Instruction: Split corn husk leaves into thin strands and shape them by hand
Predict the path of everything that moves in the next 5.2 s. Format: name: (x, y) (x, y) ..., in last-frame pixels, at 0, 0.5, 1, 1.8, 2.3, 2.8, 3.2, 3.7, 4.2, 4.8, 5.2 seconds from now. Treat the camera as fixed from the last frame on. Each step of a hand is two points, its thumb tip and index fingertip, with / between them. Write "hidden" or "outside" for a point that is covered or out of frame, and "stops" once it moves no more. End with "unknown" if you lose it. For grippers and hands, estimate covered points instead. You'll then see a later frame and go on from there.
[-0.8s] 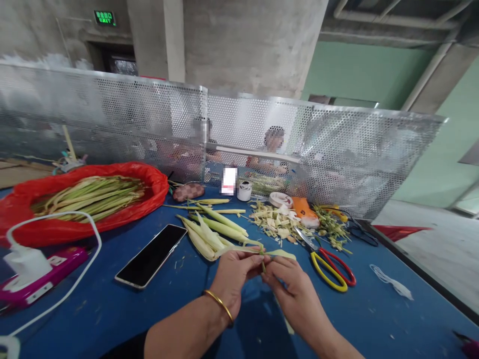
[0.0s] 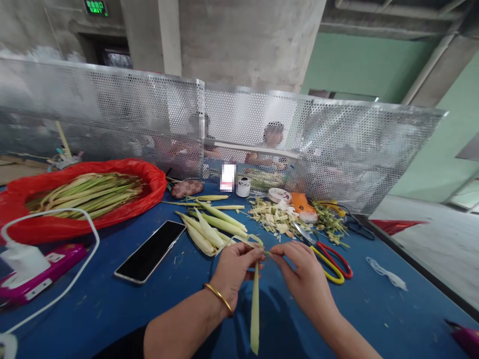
pale green corn husk strips: (259, 255) (266, 257) (265, 262) (261, 264) (261, 264) (257, 247) (252, 243) (250, 241) (246, 239) (244, 234) (241, 230)
left hand: (267, 247)/(262, 251) (271, 251)/(268, 256) (277, 262)/(275, 269) (273, 288)/(279, 296) (280, 289)/(282, 294) (259, 240)/(260, 246) (255, 236)/(256, 244) (255, 236)/(255, 242) (250, 232)/(252, 239) (247, 225)/(250, 234) (244, 227)/(244, 227)
right hand: (273, 253)/(271, 260) (274, 247)/(271, 260) (269, 253)/(273, 263) (264, 262)/(265, 273) (267, 260)/(263, 265) (272, 254)/(271, 256) (275, 252)/(273, 260) (266, 258)/(267, 263) (264, 262)/(264, 276) (268, 255)/(269, 266) (270, 253)/(278, 273)

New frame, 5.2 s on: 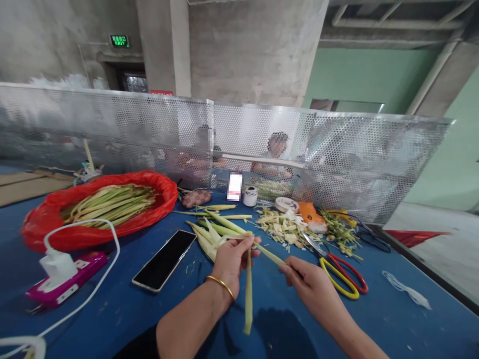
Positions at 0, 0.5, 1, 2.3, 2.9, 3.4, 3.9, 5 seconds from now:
pale green corn husk strips: (251, 239) (269, 259) (274, 279) (262, 271) (276, 272) (278, 272) (264, 262) (275, 277)
left hand: (254, 237)/(254, 237) (276, 256)/(273, 258) (299, 314)/(295, 319) (273, 258)/(273, 264) (280, 262)/(275, 268) (282, 263)/(280, 270) (271, 251)/(269, 256) (286, 273)/(275, 273)
right hand: (280, 263)/(290, 284) (293, 251)/(286, 248) (271, 279)/(272, 286) (261, 300)/(249, 298) (279, 259)/(283, 268) (275, 258)/(280, 270) (278, 270)/(263, 269) (284, 266)/(285, 277)

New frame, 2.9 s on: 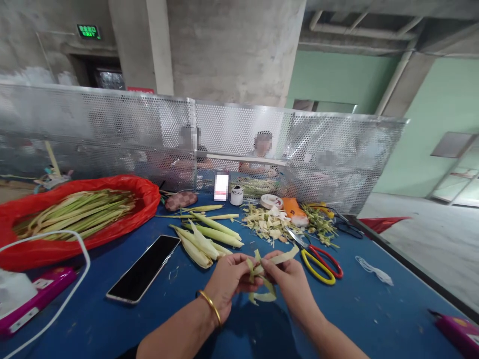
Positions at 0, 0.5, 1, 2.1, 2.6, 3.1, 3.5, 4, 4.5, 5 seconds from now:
pale green corn husk strips: (257, 269) (260, 269) (245, 261) (257, 274) (259, 267) (257, 266) (256, 267) (255, 259) (251, 255) (252, 253)
left hand: (261, 260)/(258, 266) (263, 260)/(262, 267) (252, 250)/(251, 254) (267, 269)/(257, 271) (261, 266)/(268, 261) (272, 269)/(266, 263) (269, 268)/(266, 266) (260, 263)/(258, 259) (256, 256)/(250, 252) (257, 258)/(246, 254)
right hand: (260, 257)/(265, 265) (257, 256)/(262, 267) (259, 267)/(244, 268) (266, 263)/(266, 274) (268, 259)/(268, 269) (265, 257)/(272, 274) (265, 258)/(275, 275) (261, 260)/(270, 270) (266, 268)/(262, 269) (271, 253)/(272, 264)

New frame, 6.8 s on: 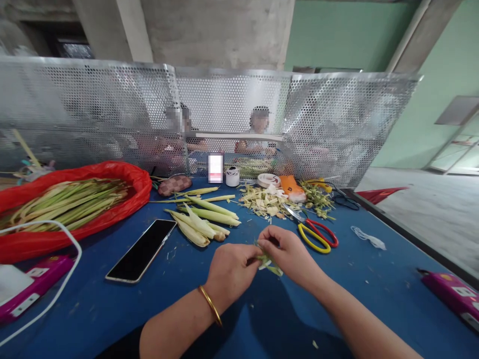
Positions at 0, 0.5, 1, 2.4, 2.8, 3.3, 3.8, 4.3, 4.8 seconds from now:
pale green corn husk strips: (263, 259) (270, 262) (267, 265) (272, 264) (270, 262) (267, 256) (269, 262) (269, 261) (273, 272)
left hand: (259, 260)/(266, 263) (260, 270)/(259, 284) (258, 266)/(261, 275) (265, 269)/(267, 264) (257, 259)/(262, 261) (261, 261)/(260, 256) (266, 268)/(264, 262) (267, 268)/(267, 257) (272, 285)/(280, 292)
right hand: (262, 241)/(263, 247) (267, 225)/(267, 235) (261, 231)/(261, 239) (261, 248)/(265, 259) (261, 250)/(265, 254) (259, 240)/(262, 244) (260, 244)/(261, 247) (262, 230)/(266, 237) (263, 230)/(265, 238)

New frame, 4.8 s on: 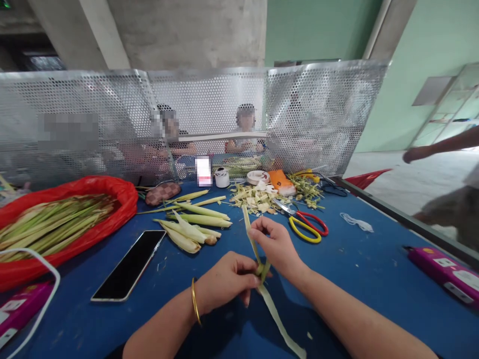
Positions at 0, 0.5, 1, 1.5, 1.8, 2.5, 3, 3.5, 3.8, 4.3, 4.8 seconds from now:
pale green corn husk strips: (262, 271) (248, 248) (250, 251) (232, 235) (230, 233) (233, 238) (234, 235) (242, 246) (246, 251) (254, 268) (253, 260)
left hand: (261, 284)/(270, 290) (255, 256)/(259, 255) (259, 256)/(258, 265) (241, 237)/(242, 237) (238, 233)/(239, 233) (243, 240)/(240, 238) (238, 233)/(236, 233) (249, 241)/(250, 252) (253, 249)/(253, 259) (267, 270)/(266, 288) (262, 256)/(265, 270)
right hand: (251, 230)/(254, 237) (250, 226)/(260, 243) (251, 224)/(258, 232) (235, 251)/(240, 261) (241, 262)/(249, 266) (244, 242)/(248, 248) (249, 241)/(259, 252) (243, 237)/(252, 245) (248, 233)/(257, 245) (240, 251)/(248, 255) (252, 227)/(253, 235)

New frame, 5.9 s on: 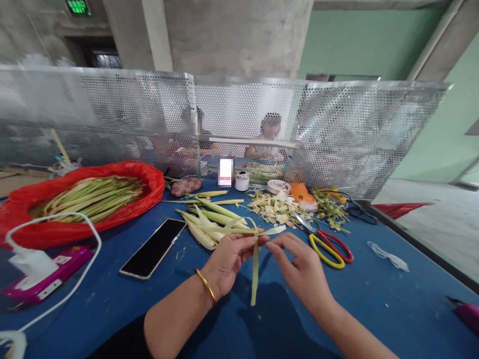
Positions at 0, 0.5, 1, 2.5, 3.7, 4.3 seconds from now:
pale green corn husk strips: (257, 236) (259, 243) (254, 240) (274, 265) (265, 251) (264, 255)
left hand: (263, 238)/(265, 232) (269, 244)/(268, 237) (262, 239)/(264, 238) (285, 263)/(282, 280) (270, 251)/(269, 251) (268, 252)/(271, 259)
right hand: (272, 244)/(269, 253) (259, 257)/(263, 272) (268, 246)/(270, 249) (273, 239)/(271, 248) (269, 252)/(269, 261) (269, 243)/(267, 255)

